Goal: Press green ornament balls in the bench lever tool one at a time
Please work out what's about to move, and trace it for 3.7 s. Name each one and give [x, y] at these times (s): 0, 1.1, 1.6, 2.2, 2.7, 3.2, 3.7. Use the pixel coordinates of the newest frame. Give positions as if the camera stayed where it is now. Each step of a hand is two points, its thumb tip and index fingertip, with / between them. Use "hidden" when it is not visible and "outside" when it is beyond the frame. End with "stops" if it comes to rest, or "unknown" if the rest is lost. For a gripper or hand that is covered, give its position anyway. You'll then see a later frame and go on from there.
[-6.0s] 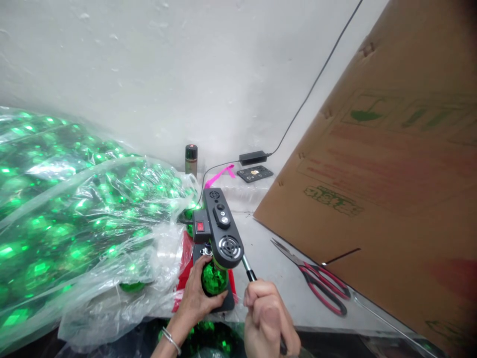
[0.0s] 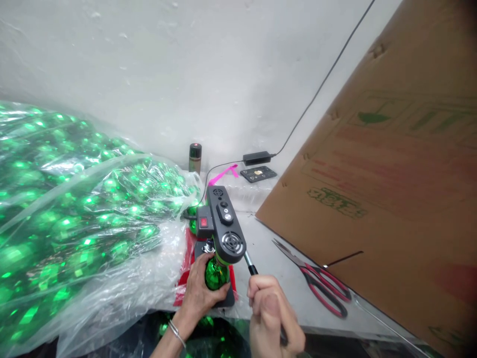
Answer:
black-handled press lever: [271, 309] [270, 311] [269, 310] [269, 310] [269, 310] [269, 310] [262, 317]
right hand: [265, 293]/[252, 320] [265, 292]/[252, 319] [266, 294]/[254, 321] [264, 293]/[250, 317] [266, 294]/[251, 319] [266, 294]/[250, 319] [259, 302]/[242, 324]

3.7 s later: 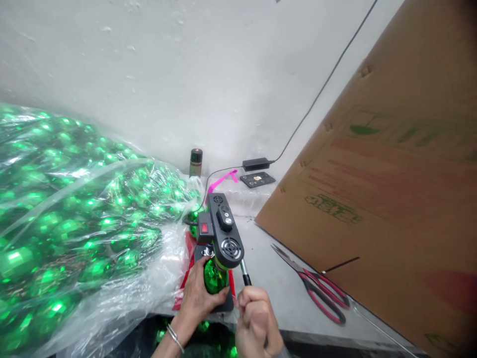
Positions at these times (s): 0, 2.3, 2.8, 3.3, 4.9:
green faceted ornament ball: hidden hidden hidden [150, 240] [205, 275]
black-handled press lever: [260, 320] [269, 299] stops

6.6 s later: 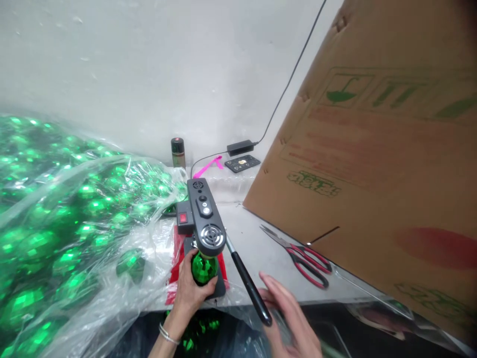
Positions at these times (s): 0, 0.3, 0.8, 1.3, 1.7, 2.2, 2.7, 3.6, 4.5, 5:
green faceted ornament ball: [204, 266] [205, 268] [209, 268] [210, 268] [209, 268] [209, 268] [209, 267] [205, 321] hidden hidden
green faceted ornament ball: [178, 223] [178, 223] [178, 223] [178, 223] [178, 223] [178, 223] [178, 223] [178, 223] [171, 246] [172, 261]
left hand: [212, 275]/[196, 252] [213, 276]/[198, 252] [215, 277]/[201, 253] [213, 279]/[201, 253] [213, 278]/[201, 253] [213, 278]/[201, 252] [213, 278]/[201, 252] [197, 311]/[192, 291] [181, 250]/[172, 233] [180, 253]/[171, 242]
right hand: [260, 308]/[256, 281] [236, 312]/[231, 269] [242, 279]/[232, 298] [247, 280]/[235, 300] [245, 279]/[234, 301] [248, 277]/[233, 301] [245, 282]/[230, 304] [245, 268]/[235, 300] stops

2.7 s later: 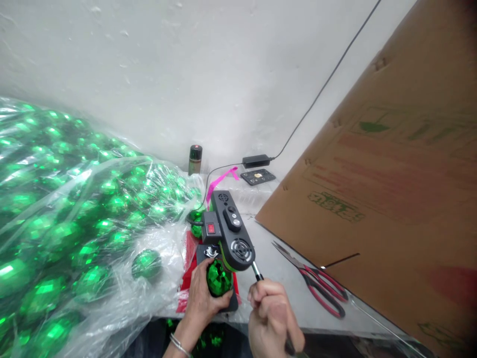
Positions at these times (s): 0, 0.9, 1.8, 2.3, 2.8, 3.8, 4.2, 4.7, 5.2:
green faceted ornament ball: [219, 277] [213, 335] hidden hidden hidden hidden hidden hidden hidden
green faceted ornament ball: [197, 230] [197, 230] [188, 251] [189, 266] [198, 275] [208, 272] [220, 281] stops
black-handled press lever: [275, 313] [284, 309] [281, 310] [281, 312] [289, 303] [289, 306] [288, 308] [278, 314] [279, 315]
left hand: [223, 290]/[212, 261] [205, 324]/[201, 301] [193, 256]/[184, 238] [193, 259]/[182, 247] [199, 271]/[188, 254] [208, 276]/[193, 256] [222, 288]/[206, 262] stops
right hand: [275, 301]/[255, 323] [279, 287]/[264, 319] [276, 288]/[265, 320] [274, 289]/[263, 319] [276, 273]/[268, 308] [276, 280]/[266, 310] [276, 282]/[264, 307] [269, 297]/[256, 317] [272, 297]/[256, 317]

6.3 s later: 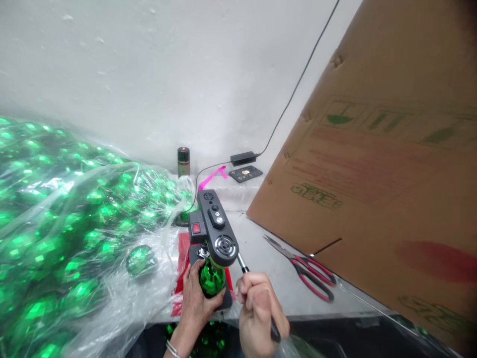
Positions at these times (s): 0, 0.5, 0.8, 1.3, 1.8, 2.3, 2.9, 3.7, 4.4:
green faceted ornament ball: [141, 262] [141, 262] [141, 262] [141, 262] [160, 251] [189, 263] [199, 273] [208, 276] [191, 266]
black-handled press lever: [262, 304] [257, 308] [262, 305] [263, 297] [265, 297] [269, 294] stops
left hand: [215, 286]/[201, 262] [215, 287]/[203, 262] [216, 285]/[202, 260] [170, 296]/[165, 273] [162, 244]/[161, 242] [186, 257]/[180, 249] [199, 277]/[188, 259] [210, 288]/[199, 262] [183, 266]/[181, 255]
right hand: [260, 286]/[244, 314] [253, 296]/[237, 315] [254, 287]/[242, 307] [253, 277]/[247, 301] [255, 276]/[246, 301] [256, 267]/[247, 297] [256, 272]/[246, 297] [257, 269]/[249, 298] [256, 269]/[253, 301]

